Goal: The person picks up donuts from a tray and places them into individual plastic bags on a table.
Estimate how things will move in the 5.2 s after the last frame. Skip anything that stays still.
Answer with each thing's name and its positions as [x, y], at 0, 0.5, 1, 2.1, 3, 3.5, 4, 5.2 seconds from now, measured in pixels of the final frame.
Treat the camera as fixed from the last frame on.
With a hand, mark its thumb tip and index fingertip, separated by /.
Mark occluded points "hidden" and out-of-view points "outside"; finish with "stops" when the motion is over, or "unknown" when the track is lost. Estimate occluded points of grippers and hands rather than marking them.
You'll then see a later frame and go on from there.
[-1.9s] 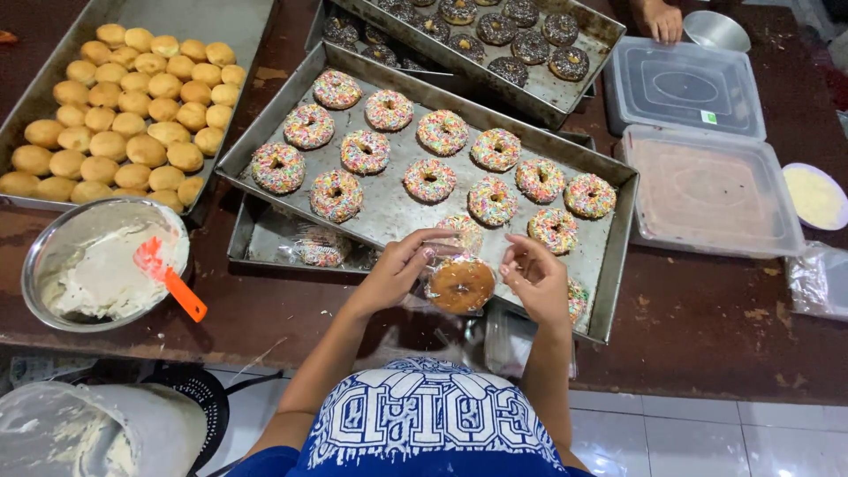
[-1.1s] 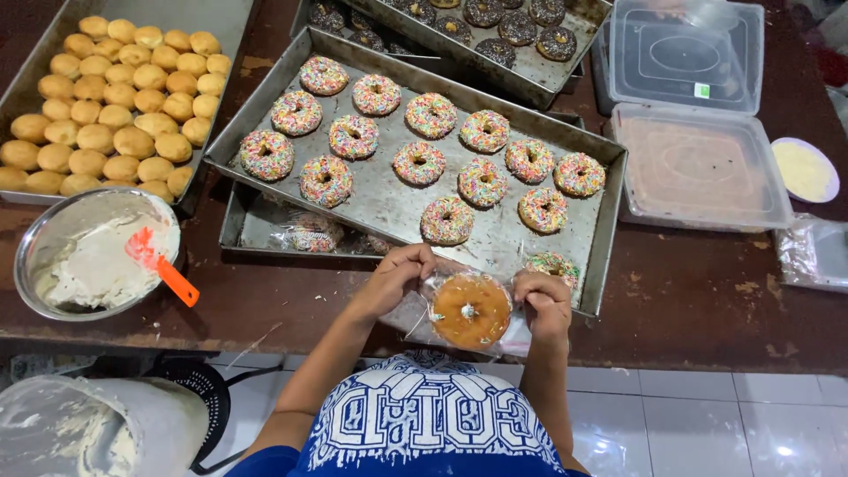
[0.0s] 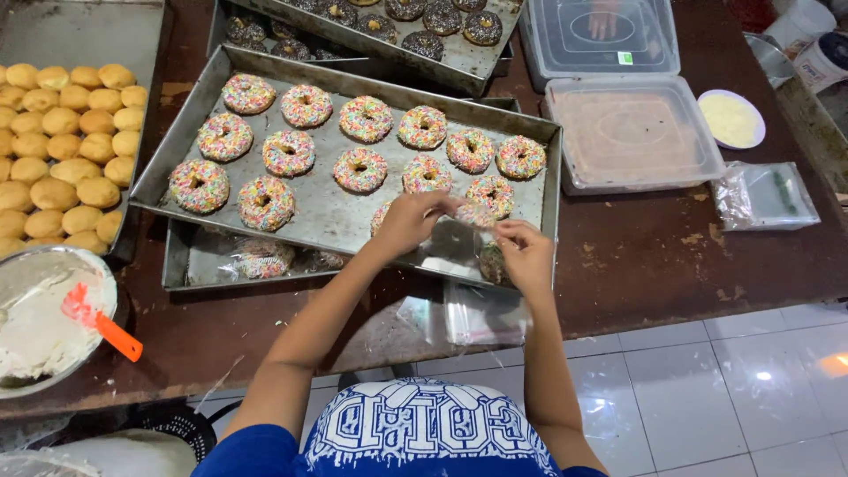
sprinkled donut in clear bag: [473, 217] [463, 236] [460, 234] [447, 254] stops
rainbow sprinkled donut: [388, 220] [388, 220] [388, 220] [388, 220] [388, 220] [388, 220] [388, 220] [405, 228]
clear plastic bag: hidden hidden hidden hidden [408, 282] [363, 289] [331, 295] [343, 275]
left hand: [444, 215]/[455, 206] [448, 243]/[457, 229] [469, 268]/[471, 255] [446, 355]/[463, 335] [366, 277]/[403, 259] [346, 264]/[339, 249] [298, 260]/[305, 257] [326, 268]/[336, 248]
right hand: [499, 236]/[497, 229] [488, 266]/[485, 263] [530, 263]/[527, 254] [634, 323]/[659, 316] [435, 278]/[438, 259] [410, 285]/[389, 273] [376, 290]/[378, 283] [413, 208]/[417, 212]

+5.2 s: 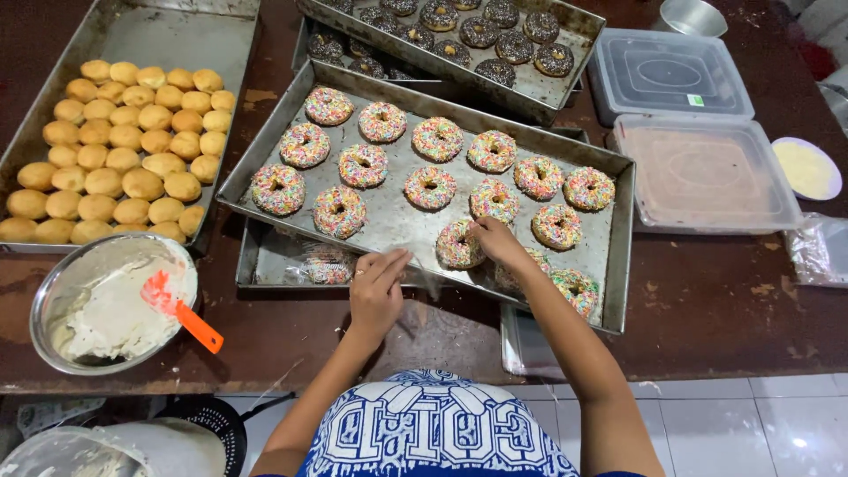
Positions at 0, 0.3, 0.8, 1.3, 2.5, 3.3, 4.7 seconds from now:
rainbow sprinkled donut: [460, 244] [456, 251] [453, 258] [450, 251] [439, 235] [415, 236] [451, 272]
clear plastic bag: [413, 285] [434, 262] [426, 249] [421, 227] [433, 228] [422, 234] [452, 260]
left hand: [396, 276]/[410, 257] [401, 277]/[407, 258] [388, 266]/[399, 243] [383, 232]/[389, 206] [416, 256]/[421, 219] [405, 254]/[404, 215] [429, 245]/[435, 237]
right hand: [470, 225]/[472, 229] [474, 227]/[470, 238] [471, 235]/[465, 239] [469, 234]/[451, 225] [456, 244]/[461, 226] [437, 264]/[439, 245] [475, 267]/[478, 242]

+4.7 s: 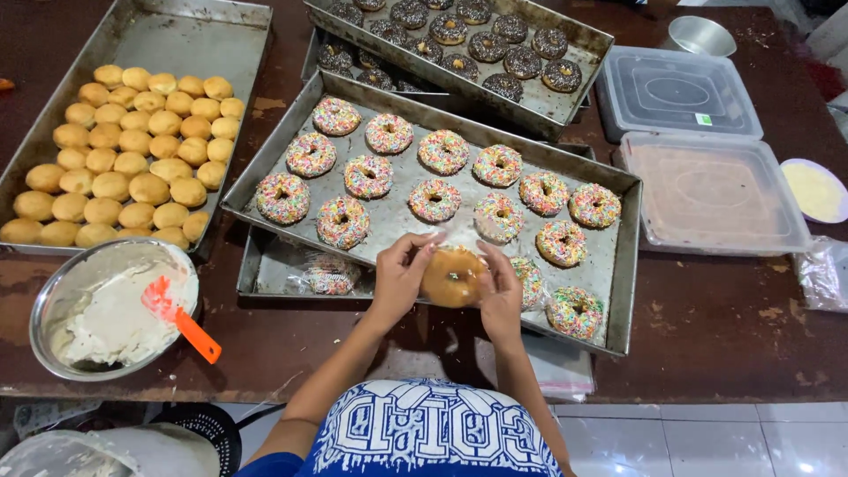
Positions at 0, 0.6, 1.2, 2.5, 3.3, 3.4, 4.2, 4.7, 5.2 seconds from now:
rainbow sprinkled donut: [453, 277] [457, 295] [458, 300] [457, 303] [461, 314] [463, 306] [457, 261] [459, 258] [467, 258]
clear plastic bag: [454, 265] [457, 287] [461, 292] [457, 299] [461, 314] [463, 306] [457, 261] [459, 258] [467, 258]
left hand: [432, 250]/[438, 242] [444, 264]/[453, 244] [436, 273]/[453, 265] [412, 265]/[427, 268] [409, 279]/[410, 280] [425, 280]/[411, 274] [422, 261]/[434, 246] [442, 275]/[447, 259] [534, 379]/[549, 360]
right hand: [478, 272]/[481, 248] [460, 263]/[466, 249] [547, 236]/[533, 240] [503, 281]/[499, 275] [518, 290]/[516, 283] [516, 286]/[517, 276] [487, 283]/[498, 266] [758, 419]/[742, 409] outside

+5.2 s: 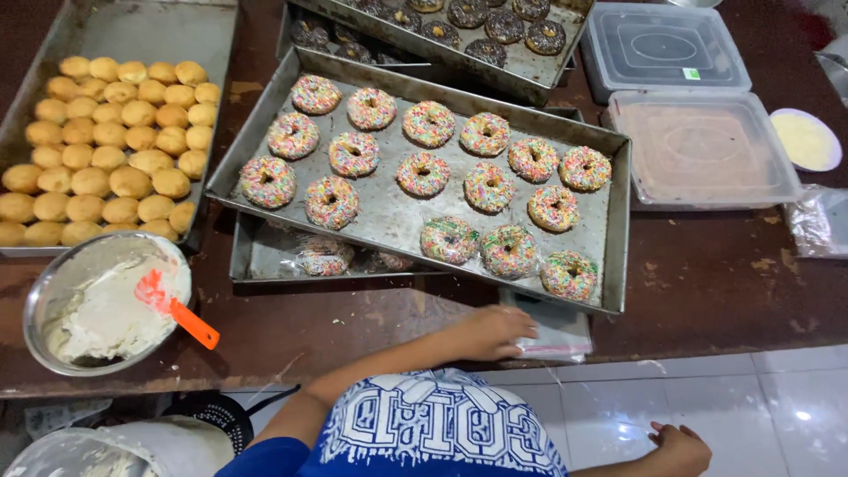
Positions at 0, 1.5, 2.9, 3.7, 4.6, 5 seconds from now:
clear plastic bag: hidden [547, 336] [275, 269] [252, 300] [253, 273] [252, 240]
left hand: [519, 355]/[533, 336] [530, 337]/[537, 336] [263, 307]/[269, 287] [255, 337]/[259, 329] [242, 294]/[243, 272] [248, 245]/[229, 221]
right hand: [659, 457]/[668, 455] [619, 382]/[636, 379] [476, 345]/[480, 315] [324, 168]/[349, 190] [350, 189]/[352, 192] [350, 187]/[333, 196]

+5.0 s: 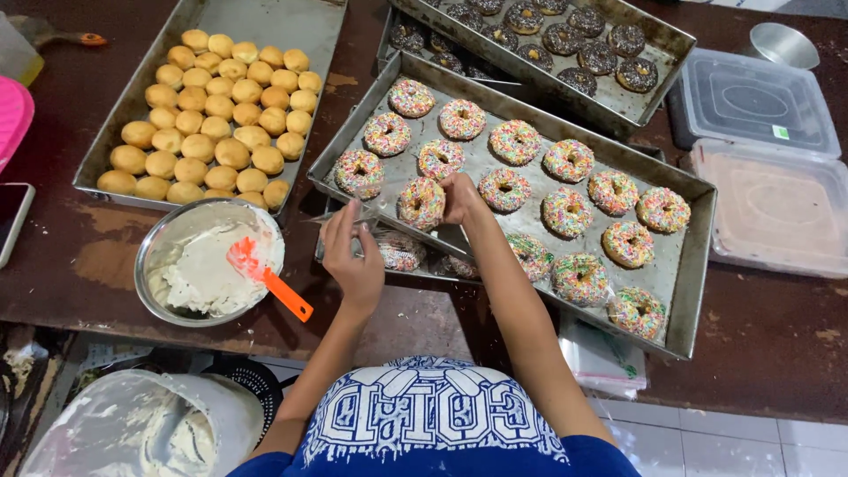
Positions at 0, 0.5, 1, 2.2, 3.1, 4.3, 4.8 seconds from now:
rainbow sprinkled donut: [421, 204] [478, 192] [477, 201] [466, 203] [463, 202] [484, 242] [482, 255]
clear plastic bag: [368, 223] [375, 184] [446, 189] [458, 199] [462, 209] [481, 231] [489, 247]
left hand: [362, 227]/[354, 201] [394, 205]/[394, 181] [435, 210]/[436, 173] [436, 221]/[446, 182] [450, 220]/[464, 184] [469, 246]/[465, 182] [462, 228]/[471, 222]
right hand: [437, 183]/[418, 189] [520, 183]/[496, 175] [515, 214]/[499, 181] [476, 224]/[486, 190] [453, 224]/[474, 212] [482, 263]/[496, 232] [521, 243]/[537, 224]

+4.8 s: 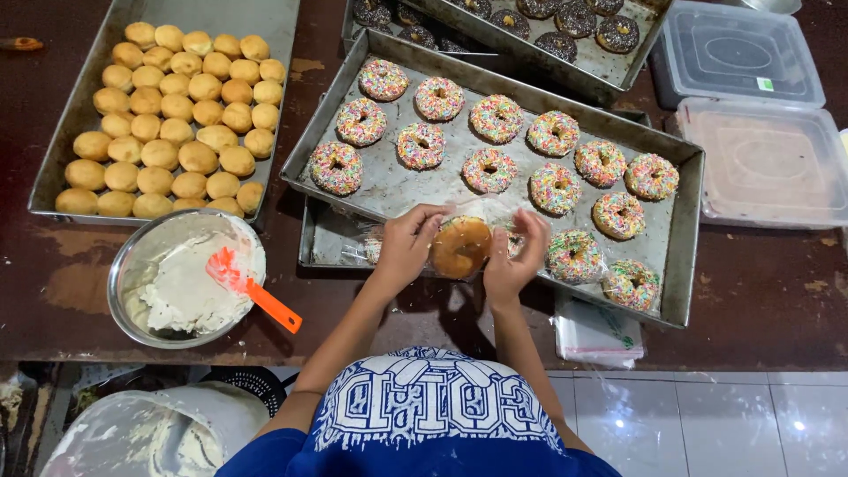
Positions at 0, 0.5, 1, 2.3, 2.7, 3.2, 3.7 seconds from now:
rainbow sprinkled donut: [460, 246] [454, 266] [464, 273] [471, 297] [462, 282] [444, 210] [444, 208]
clear plastic bag: [466, 236] [454, 262] [466, 271] [466, 295] [459, 278] [444, 209] [444, 209]
left hand: [437, 218]/[446, 211] [452, 243]/[459, 220] [443, 238]/[454, 228] [417, 255]/[422, 263] [424, 248]/[426, 232] [415, 193]/[413, 183] [411, 208]/[425, 200]
right hand: [498, 230]/[514, 209] [461, 223]/[462, 215] [621, 205]/[611, 216] [529, 274]/[524, 275] [502, 267]/[516, 258] [482, 213]/[482, 207] [472, 243]/[468, 235]

